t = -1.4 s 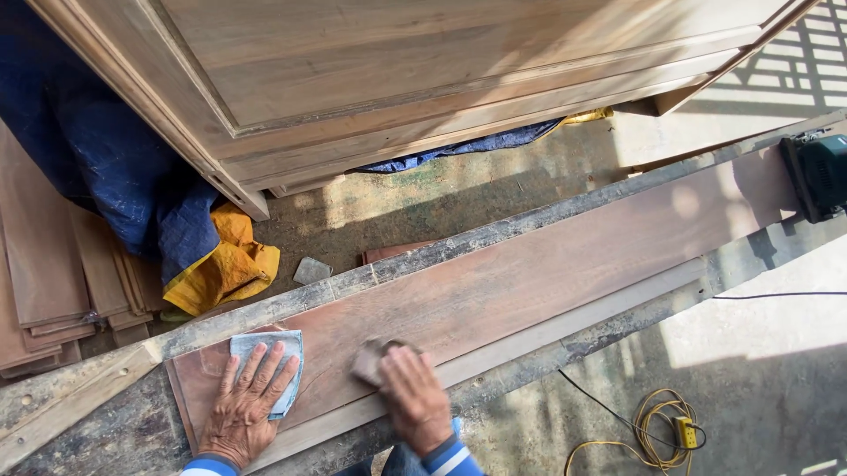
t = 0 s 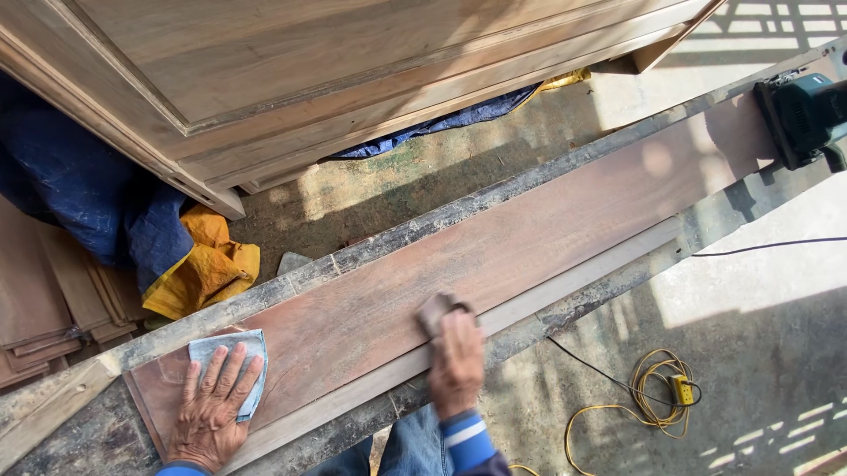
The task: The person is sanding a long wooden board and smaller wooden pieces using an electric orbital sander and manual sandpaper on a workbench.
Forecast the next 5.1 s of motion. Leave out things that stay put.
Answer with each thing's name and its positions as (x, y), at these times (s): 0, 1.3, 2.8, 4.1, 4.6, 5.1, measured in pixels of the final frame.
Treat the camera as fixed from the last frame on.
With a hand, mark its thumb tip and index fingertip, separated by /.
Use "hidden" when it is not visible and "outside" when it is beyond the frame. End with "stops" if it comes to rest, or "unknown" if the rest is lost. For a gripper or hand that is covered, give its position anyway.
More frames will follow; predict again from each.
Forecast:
light blue folded sandpaper: (230, 368) (230, 367) (248, 354) (311, 318) stops
brown folded sandpaper: (445, 316) (530, 275) (530, 265) (463, 257) (440, 245) (498, 206)
left hand: (244, 404)/(262, 355) (252, 399)/(259, 357) (272, 386)/(274, 344) (331, 354)/(334, 309) (318, 359)/(335, 305) (324, 357)/(337, 304)
right hand: (436, 338)/(447, 317) (509, 299)/(517, 279) (525, 283)/(532, 265) (467, 278)/(463, 253) (456, 266)/(444, 241) (498, 227)/(499, 205)

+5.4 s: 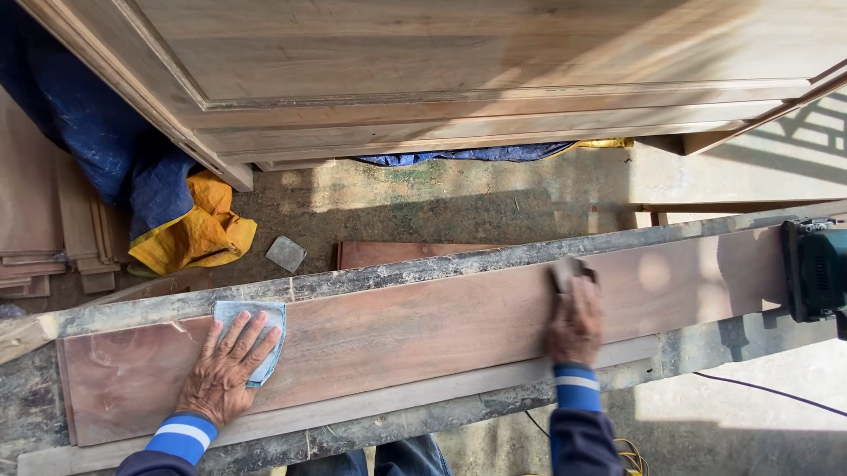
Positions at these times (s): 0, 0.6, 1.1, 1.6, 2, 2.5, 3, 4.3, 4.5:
light blue folded sandpaper: (251, 337) (502, 317) (565, 336) (287, 363) (295, 368) (302, 368) (193, 372) (127, 389) (123, 391)
brown folded sandpaper: (573, 278) (626, 282) (625, 282) (467, 348) (600, 257) (564, 269) (527, 294) (380, 341) (213, 400)
left hand: (249, 377)/(278, 331) (483, 352)/(522, 322) (544, 366)/(580, 342) (287, 397)/(311, 364) (298, 404)/(315, 368) (298, 401)/(322, 369) (191, 404)/(215, 364) (153, 428)/(147, 378) (157, 429)/(145, 378)
right hand: (564, 295)/(571, 277) (612, 302)/(621, 286) (613, 300)/(622, 284) (469, 370)/(479, 345) (589, 275)/(599, 259) (553, 289)/(559, 273) (520, 311)/(524, 301) (368, 361)/(381, 342) (212, 424)/(214, 396)

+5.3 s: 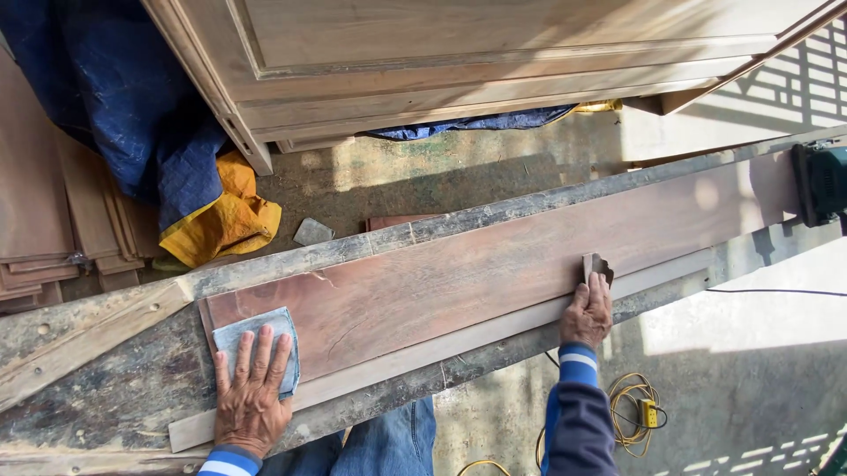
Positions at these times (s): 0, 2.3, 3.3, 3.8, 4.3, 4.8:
light blue folded sandpaper: (258, 350) hidden hidden hidden (426, 303) outside
brown folded sandpaper: (597, 271) (329, 342) (345, 338) (326, 327) (317, 310) (265, 339)
right hand: (539, 292)/(549, 277) (353, 339)/(322, 342) (362, 345)/(337, 343) (348, 332)/(322, 328) (347, 312)/(316, 314) (290, 349)/(259, 342)

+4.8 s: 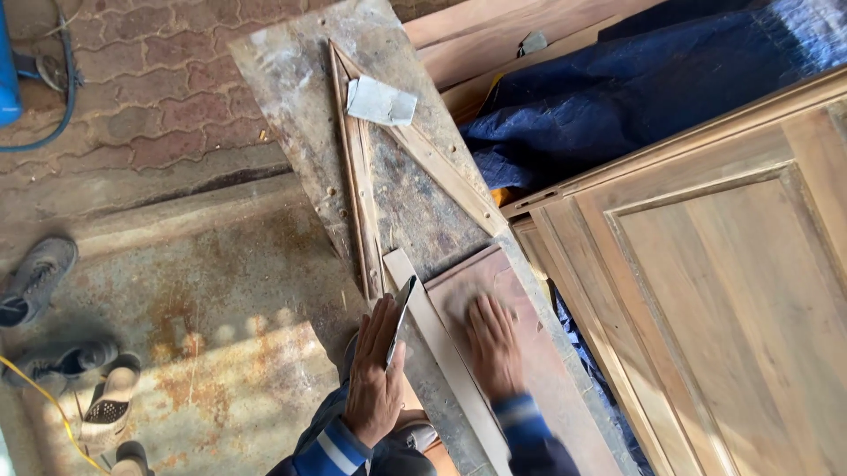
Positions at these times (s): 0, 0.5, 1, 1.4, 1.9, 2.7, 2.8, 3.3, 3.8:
light blue folded sandpaper: (400, 320) (408, 316) (403, 307) (456, 253) (441, 275) (454, 277) (445, 284) (444, 286) (464, 276)
brown folded sandpaper: (475, 307) (486, 287) (501, 316) (518, 361) (520, 399) (530, 391) stops
left hand: (398, 346)/(390, 305) (404, 343)/(399, 302) (398, 331)/(394, 293) (461, 275)/(469, 243) (449, 303)/(462, 267) (461, 307)/(466, 271) (463, 312)/(469, 274) (450, 309)/(462, 282) (458, 295)/(479, 277)
right hand: (469, 329)/(474, 304) (477, 308)/(482, 283) (496, 337)/(504, 316) (501, 381)/(516, 363) (502, 414)/(521, 399) (510, 412)/(528, 394) stops

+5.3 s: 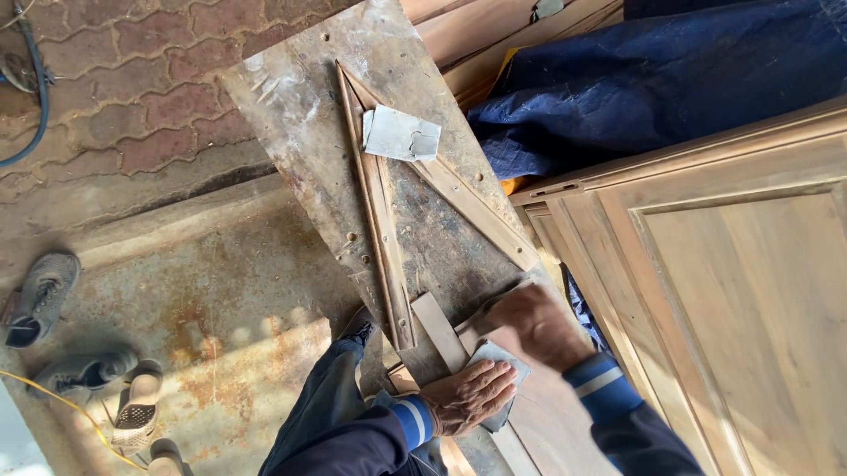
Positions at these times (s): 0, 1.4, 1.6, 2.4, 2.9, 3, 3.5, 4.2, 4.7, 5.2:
light blue folded sandpaper: (496, 378) (495, 378) (497, 382) (493, 381) (495, 382) (494, 382) (493, 384) (499, 380) (493, 379) (529, 313)
brown folded sandpaper: (476, 331) (481, 325) (475, 332) (525, 291) (475, 329) (473, 330) (612, 260) (520, 295) (649, 326) outside
left hand: (487, 417)/(511, 386) (488, 415)/(512, 384) (487, 416)/(513, 385) (487, 417)/(511, 386) (486, 417)/(512, 386) (486, 416)/(511, 386) (487, 417)/(510, 386) (490, 414)/(514, 385) (485, 410)/(514, 384) (529, 340)/(554, 306)
right hand: (509, 311)/(492, 322) (481, 331)/(469, 334) (497, 317)/(484, 324) (544, 289)/(524, 294) (503, 314)/(486, 318) (503, 310)/(483, 318) (608, 267)/(577, 270) (482, 336)/(476, 329) (661, 342)/(647, 327) outside

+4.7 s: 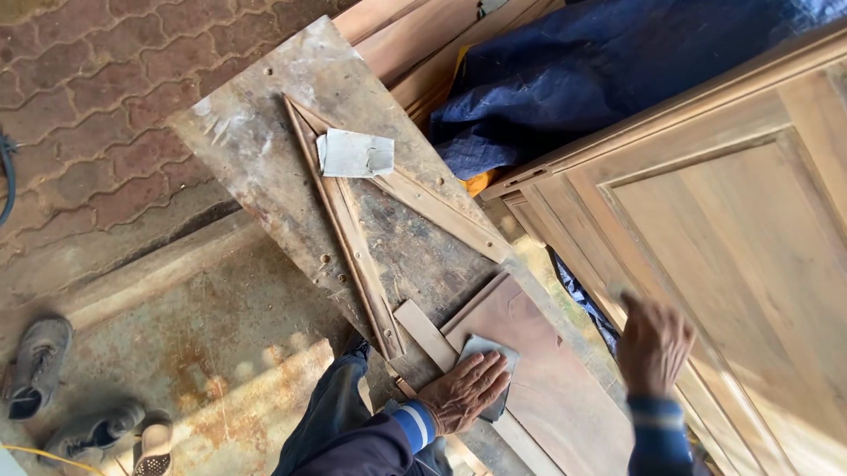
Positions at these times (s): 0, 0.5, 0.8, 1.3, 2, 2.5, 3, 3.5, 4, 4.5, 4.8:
light blue folded sandpaper: (487, 372) (511, 301) (478, 306) (543, 373) (467, 327) (551, 377) (576, 424) (508, 335) stops
brown folded sandpaper: (625, 295) (586, 463) (590, 465) outside outside outside outside outside outside outside (537, 460)
left hand: (484, 402)/(507, 372) (517, 328)/(533, 291) (484, 346)/(501, 296) (530, 390)/(569, 373) (496, 353)/(505, 330) (554, 401)/(579, 378) (557, 436)/(606, 429) (517, 364)/(525, 330) stops
right hand: (637, 308)/(623, 297) (576, 470)/(594, 465) (575, 472)/(593, 461) outside outside outside outside outside outside outside (524, 471)/(552, 455)

